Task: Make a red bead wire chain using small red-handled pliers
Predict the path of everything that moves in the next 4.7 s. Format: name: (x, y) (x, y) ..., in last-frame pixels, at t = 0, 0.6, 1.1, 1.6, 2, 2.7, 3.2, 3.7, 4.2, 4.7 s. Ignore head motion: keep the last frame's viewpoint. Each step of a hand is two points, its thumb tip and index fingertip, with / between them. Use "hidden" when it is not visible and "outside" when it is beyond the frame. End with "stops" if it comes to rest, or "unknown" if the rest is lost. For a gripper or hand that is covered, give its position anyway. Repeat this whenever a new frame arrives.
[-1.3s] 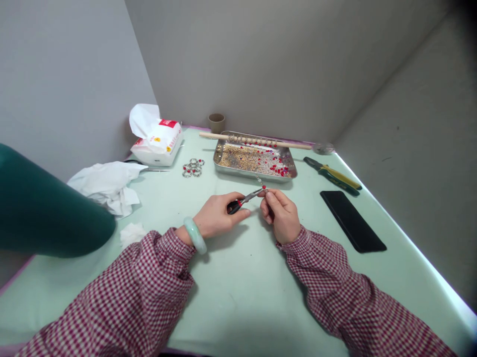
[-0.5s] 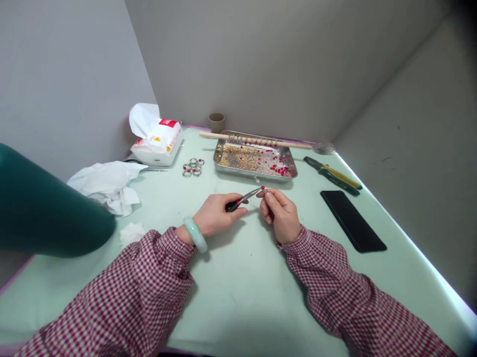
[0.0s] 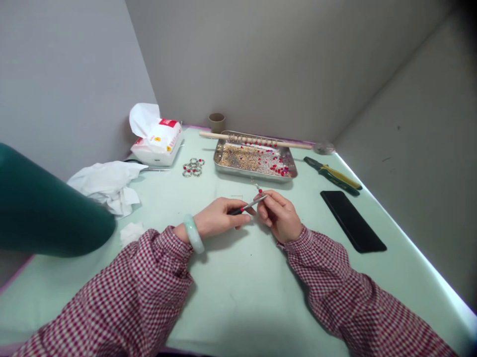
left hand: (250, 217)/(255, 215) (250, 212)/(249, 210) (250, 213)/(249, 211) (250, 212)/(248, 211) (249, 212)/(247, 212) (248, 213)/(243, 213) (252, 218)/(251, 216) (250, 214)/(247, 211) stops

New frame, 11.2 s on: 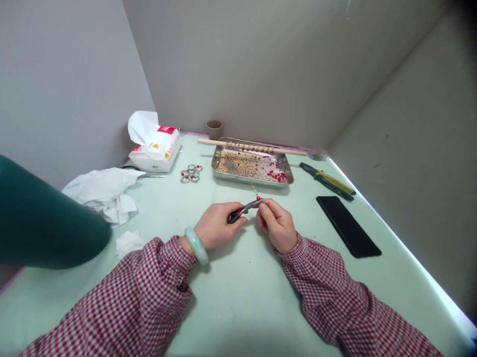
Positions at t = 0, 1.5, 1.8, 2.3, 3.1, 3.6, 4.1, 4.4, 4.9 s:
left hand: (246, 219)/(247, 218) (246, 221)/(242, 219) (247, 220)/(244, 218) (247, 219)/(243, 218) (235, 218)/(242, 215) (244, 217)/(244, 215) (244, 217)/(250, 210) (245, 218)/(246, 215) (247, 218)/(249, 207)

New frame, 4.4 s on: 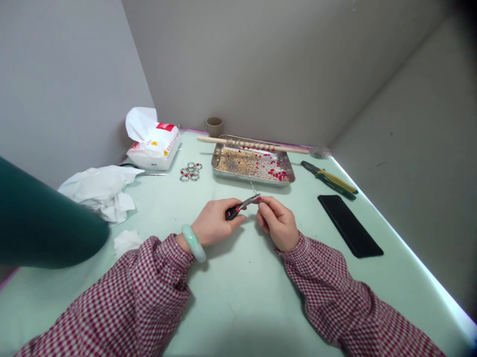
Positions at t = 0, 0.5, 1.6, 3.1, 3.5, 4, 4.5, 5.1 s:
left hand: (245, 217)/(246, 214) (247, 217)/(249, 206) (246, 215)/(251, 209) (247, 222)/(245, 223) (247, 222)/(244, 222) (244, 222)/(243, 219) (246, 222)/(243, 223) (247, 223)/(245, 224)

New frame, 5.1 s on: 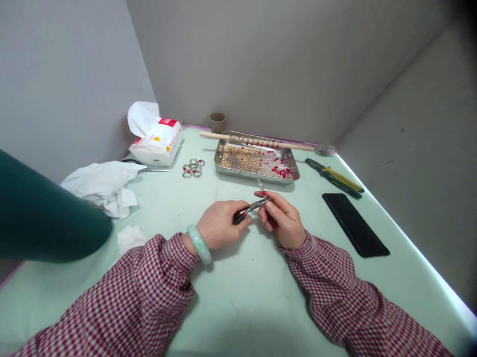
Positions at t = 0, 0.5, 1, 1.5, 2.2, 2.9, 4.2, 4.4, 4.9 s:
right hand: (267, 202)/(256, 194) (266, 203)/(255, 196) (265, 204)/(255, 195) (266, 201)/(257, 191) (262, 201)/(257, 213) (262, 202)/(256, 212) unknown

